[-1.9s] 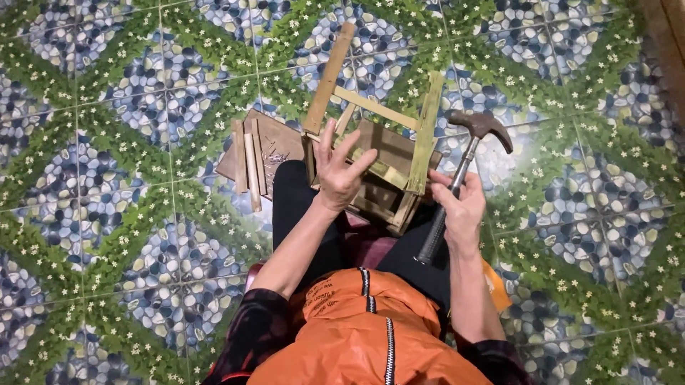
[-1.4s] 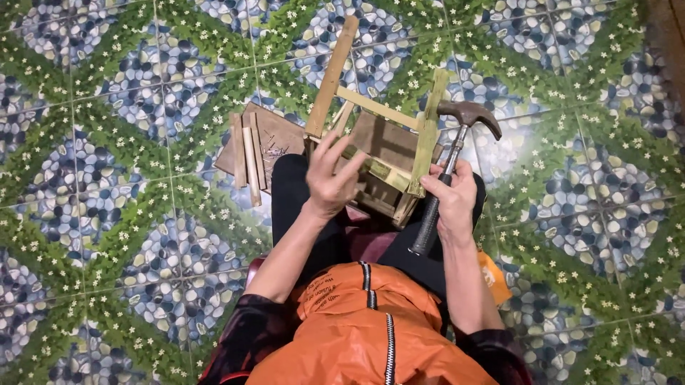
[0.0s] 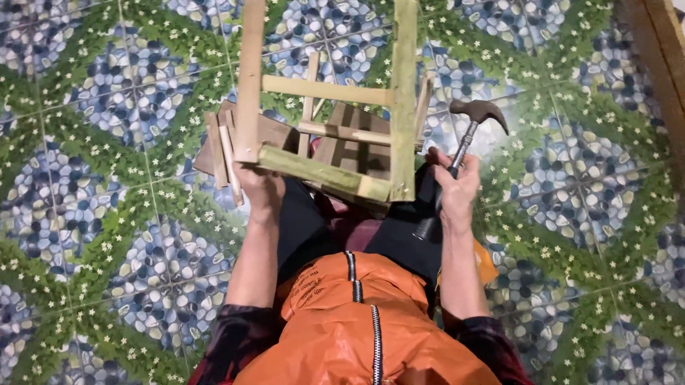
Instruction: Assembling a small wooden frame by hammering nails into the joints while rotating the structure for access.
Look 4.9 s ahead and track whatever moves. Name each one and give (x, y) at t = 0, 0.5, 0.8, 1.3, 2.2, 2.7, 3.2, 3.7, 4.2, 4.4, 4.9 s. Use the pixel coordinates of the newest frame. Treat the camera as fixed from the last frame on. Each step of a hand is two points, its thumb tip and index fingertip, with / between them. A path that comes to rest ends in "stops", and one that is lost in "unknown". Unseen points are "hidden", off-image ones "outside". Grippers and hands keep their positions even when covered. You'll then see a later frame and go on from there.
small bamboo stool frame: (330, 118) (322, 137) (315, 152) (316, 159) (358, 169) (344, 155) (342, 139) (306, 121) (263, 129) (269, 126) (294, 105)
claw hammer with black grip: (458, 160) (473, 176) (483, 195) hidden (473, 204) (463, 193) (470, 180) (463, 169) (386, 163) (379, 164) (377, 183)
left hand: (273, 156)/(260, 143) (239, 182)/(245, 178) (224, 161)/(242, 185) (229, 163)/(246, 182) (279, 154)/(298, 153) (261, 157)/(275, 164) (255, 161)/(270, 166) (240, 166)/(247, 167) (200, 189)/(213, 184) (201, 188)/(210, 185) (203, 167)/(218, 152)
right hand: (434, 165)/(452, 158) (421, 168)/(434, 161) (423, 177)/(438, 162) (411, 183)/(429, 169) (436, 196)/(454, 179) (437, 179)/(454, 169) (440, 168)/(456, 164) (431, 169)/(452, 159) (384, 176)/(391, 163) (376, 178)/(385, 164) (391, 194)/(403, 142)

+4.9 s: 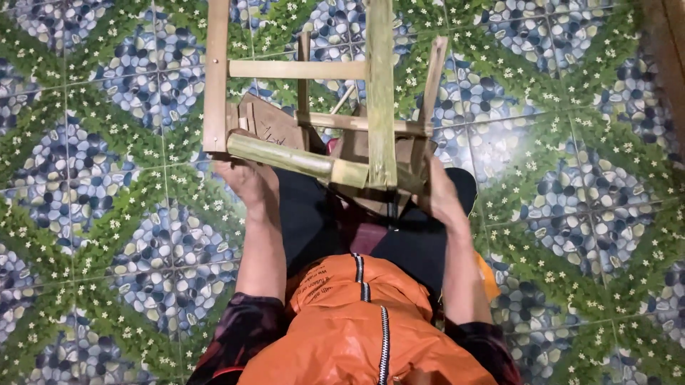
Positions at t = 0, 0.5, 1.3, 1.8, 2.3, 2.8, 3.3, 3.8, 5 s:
small bamboo stool frame: (319, 102) (362, 103) (402, 118) (408, 121) (401, 149) (387, 148) (378, 131) (400, 126) (398, 126)
left hand: (226, 153)/(241, 140) (302, 138)/(300, 144) (334, 152)/(344, 148) (344, 162)/(336, 126) (345, 176)/(333, 132) (316, 153)/(289, 120) (309, 147)/(278, 118) (339, 166)/(313, 128) (346, 165)/(339, 148)
right hand: (403, 200)/(421, 149) (424, 165)/(434, 165) (471, 174)/(457, 184) (452, 162)/(436, 168) (451, 174)/(455, 136) (435, 179)/(461, 147) (455, 174)/(437, 150) (485, 156)/(466, 185) (477, 160)/(455, 179)

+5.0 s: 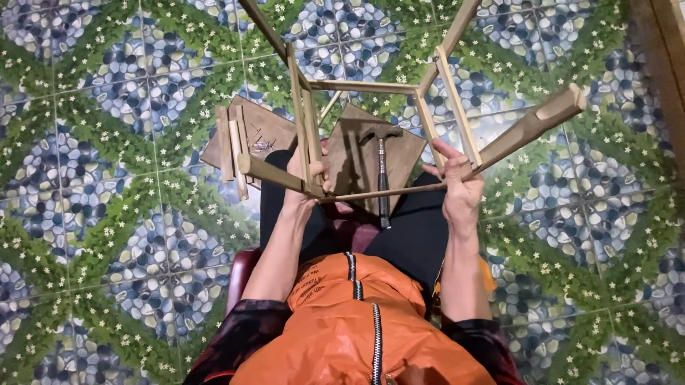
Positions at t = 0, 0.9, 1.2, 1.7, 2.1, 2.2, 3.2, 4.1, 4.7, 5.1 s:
small bamboo stool frame: (380, 123) (372, 118) (370, 119) (354, 103) (304, 97) (298, 99) (358, 92) (382, 115) stops
left hand: (331, 165)/(323, 148) (319, 165)/(309, 139) (313, 164)/(300, 125) (322, 156)/(313, 120) (337, 118)/(317, 91) (334, 106)/(316, 81) (266, 95)/(244, 66) (308, 105)/(303, 90) stops
right hand: (459, 153)/(439, 174) (434, 162)/(443, 142) (438, 156)/(431, 146) (396, 161)/(379, 156) (419, 159)/(409, 143) (403, 195)/(402, 140) (427, 131)/(435, 104) (450, 140)/(443, 130) (443, 143)/(441, 131) (440, 143)/(438, 129)

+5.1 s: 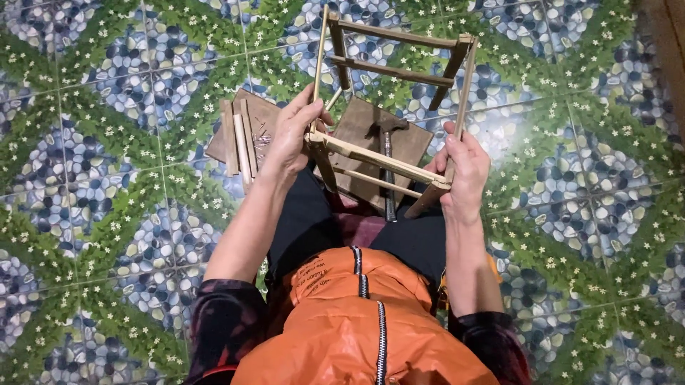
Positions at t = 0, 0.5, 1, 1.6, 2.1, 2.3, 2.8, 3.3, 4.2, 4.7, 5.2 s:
small bamboo stool frame: (387, 107) (390, 106) (381, 91) (386, 97) (388, 107) (388, 112) (394, 111) (412, 118) (411, 114) (407, 108) (421, 102)
left hand: (318, 100)/(311, 84) (321, 104)/(315, 85) (323, 127)/(303, 80) (328, 127)/(308, 86) (326, 128)/(313, 95) (326, 127)/(315, 98) (329, 133)/(319, 86) (340, 143)/(341, 89) (330, 123)/(326, 89) (369, 156)/(341, 130) (359, 135)/(353, 110)
right hand: (448, 138)/(446, 123) (446, 140)/(445, 126) (443, 138)/(441, 120) (450, 138)/(445, 121) (450, 148)/(446, 130) (447, 150)/(444, 133) (467, 141)/(469, 130) (486, 94)/(498, 68) (497, 87)/(498, 74) (502, 92)/(495, 77) (549, 96)/(518, 85)

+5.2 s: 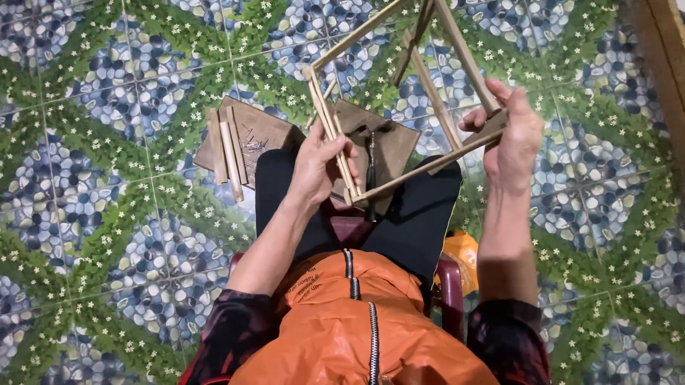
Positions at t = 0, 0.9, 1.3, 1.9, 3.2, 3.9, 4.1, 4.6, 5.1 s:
small bamboo stool frame: (401, 102) (373, 122) (374, 126) (367, 130) (365, 135) (371, 131) (371, 131) (363, 131) (353, 126)
left hand: (342, 138)/(336, 113) (314, 133)/(310, 106) (312, 134)/(311, 104) (305, 135)/(307, 105) (292, 134)/(305, 114) (297, 131)/(310, 108) (296, 131)/(307, 108) (290, 149)/(285, 109) (306, 166)/(285, 117)
right hand: (526, 91)/(496, 81) (456, 157)/(448, 135) (454, 165)/(451, 138) (442, 172)/(442, 145) (440, 165)/(423, 143) (448, 164)/(431, 142) (446, 165)/(431, 142) (436, 167)/(424, 144) (433, 160)/(419, 150)

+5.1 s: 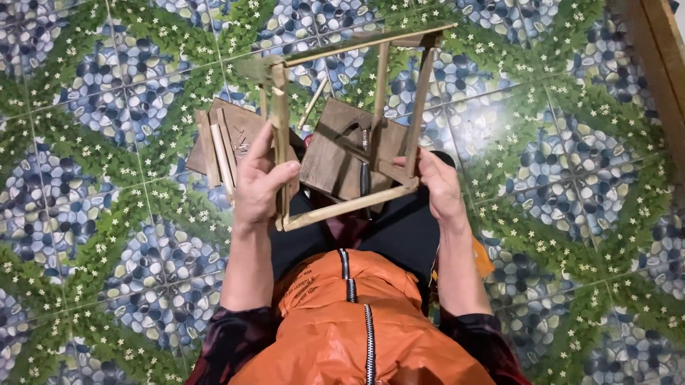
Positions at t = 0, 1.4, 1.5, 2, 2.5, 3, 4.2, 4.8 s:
small bamboo stool frame: (345, 123) (315, 114) (316, 114) (320, 121) (319, 119) (323, 116) (344, 154) (342, 140)
left hand: (298, 166)/(275, 116) (241, 144)/(235, 101) (239, 142)/(240, 101) (245, 144)/(250, 107) (250, 144)/(250, 109) (237, 114)/(247, 148) (264, 113)/(275, 106) (272, 101)/(272, 105)
right hand: (427, 155)/(412, 145) (406, 186)/(415, 147) (405, 192)/(417, 149) (395, 208)/(410, 163) (391, 207)/(408, 163) (376, 185)/(412, 125) (409, 107)/(425, 81) (429, 156)/(434, 146)

